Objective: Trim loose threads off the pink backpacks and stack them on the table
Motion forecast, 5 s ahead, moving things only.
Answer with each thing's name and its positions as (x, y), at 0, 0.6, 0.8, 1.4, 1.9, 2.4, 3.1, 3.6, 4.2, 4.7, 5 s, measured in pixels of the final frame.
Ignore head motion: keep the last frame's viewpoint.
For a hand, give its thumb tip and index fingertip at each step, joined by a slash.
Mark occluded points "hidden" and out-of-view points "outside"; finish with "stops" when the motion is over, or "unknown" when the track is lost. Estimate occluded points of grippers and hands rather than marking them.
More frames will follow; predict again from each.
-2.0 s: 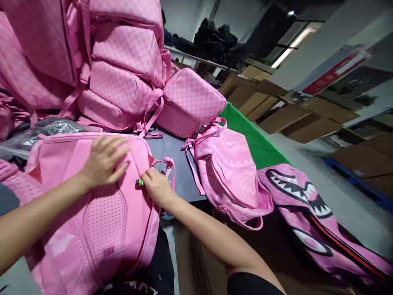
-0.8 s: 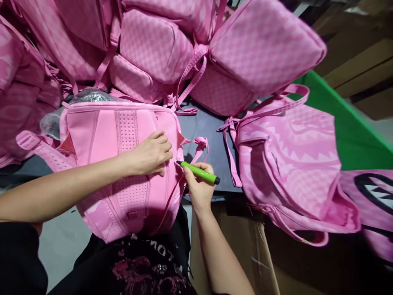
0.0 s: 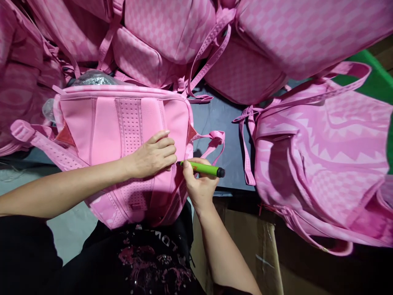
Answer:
pink checkered backpack: (126, 154) (126, 153) (126, 154) (115, 160) (139, 259) (157, 214) (164, 199) (164, 194) (161, 194) (158, 195) (156, 195)
green pen-shaped tool: (201, 168) (201, 166) (200, 165) (208, 176) outside (167, 196) (180, 188) (171, 172) (175, 175) (174, 177) (165, 173)
left hand: (174, 157)/(170, 159) (174, 158)/(170, 159) (175, 157)/(170, 158) (172, 162)/(161, 164) (155, 220)/(138, 210) (144, 162)/(157, 126) (153, 165)/(176, 130) (157, 159)/(177, 130) (158, 154)/(178, 129) (156, 156)/(164, 117) (151, 153)/(166, 120)

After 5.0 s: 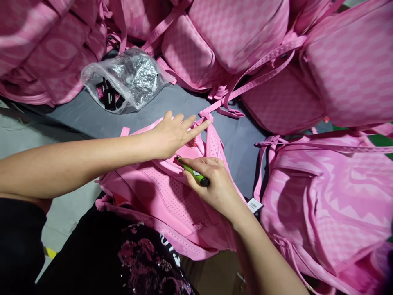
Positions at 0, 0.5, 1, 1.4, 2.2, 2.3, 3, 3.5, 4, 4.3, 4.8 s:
pink checkered backpack: (175, 190) (174, 190) (174, 190) (176, 193) (183, 196) (184, 197) (185, 199) (185, 197) (180, 195) (178, 194) (177, 193)
green pen-shaped tool: (193, 172) (189, 170) (189, 172) (190, 173) (176, 168) (177, 170) (175, 167) (167, 164) stops
left hand: (180, 148)/(209, 120) (177, 145)/(210, 119) (176, 146)/(204, 119) (174, 147)/(199, 118) (152, 141)/(190, 111) (151, 141)/(190, 113) (145, 142)/(184, 117) (140, 141)/(176, 107) (141, 140)/(177, 110) stops
right hand: (184, 170)/(177, 162) (182, 168)/(178, 161) (180, 167)/(177, 160) (180, 167)/(176, 160) (170, 167)/(166, 154) (170, 168)/(165, 156) (167, 167)/(162, 155) (159, 164)/(155, 152) (157, 160)/(153, 150) stops

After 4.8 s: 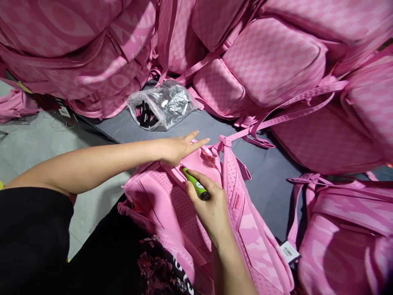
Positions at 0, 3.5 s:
pink checkered backpack: (203, 217) (175, 206)
green pen-shaped tool: (195, 184) (222, 172)
left hand: (171, 160)/(208, 139) (179, 174)/(174, 141)
right hand: (185, 180)/(183, 169) (203, 169)/(205, 171)

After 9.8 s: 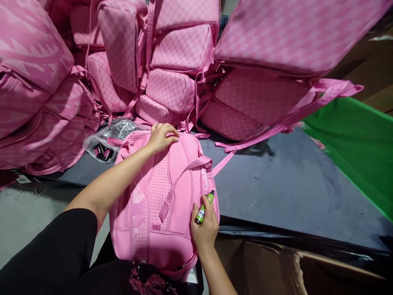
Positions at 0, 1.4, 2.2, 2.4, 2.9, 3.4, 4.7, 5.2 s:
pink checkered backpack: (163, 201) (156, 196) (163, 190) (163, 193) (162, 189) (156, 184) (157, 181) (157, 184)
green pen-shaped tool: (204, 208) (212, 196) (206, 195) (204, 193) (223, 196) (212, 187) (211, 182) (212, 183)
left hand: (177, 139)/(178, 137) (191, 182)/(192, 175) (196, 184)/(188, 174) (191, 160)/(183, 152) (185, 184)/(185, 172) (188, 178)/(184, 180) stops
right hand: (195, 206)/(203, 195) (206, 194)/(211, 184) (203, 195)/(205, 183) (201, 196)/(203, 183) (210, 188)/(212, 186) (202, 181)/(199, 186) (199, 178)/(198, 182) (200, 178)/(199, 182)

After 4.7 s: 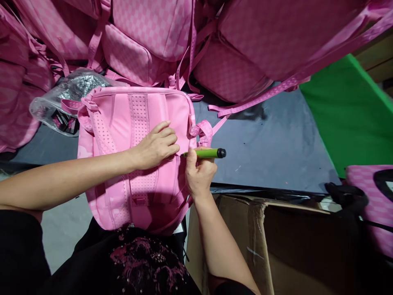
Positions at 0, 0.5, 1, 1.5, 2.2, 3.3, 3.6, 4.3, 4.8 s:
pink checkered backpack: (138, 157) (139, 161) (140, 166) hidden (137, 225) (142, 199) (140, 200) (138, 195) (138, 193)
green pen-shaped tool: (204, 153) (205, 154) (204, 155) hidden (132, 210) (145, 189) (142, 184) (151, 157) (145, 161)

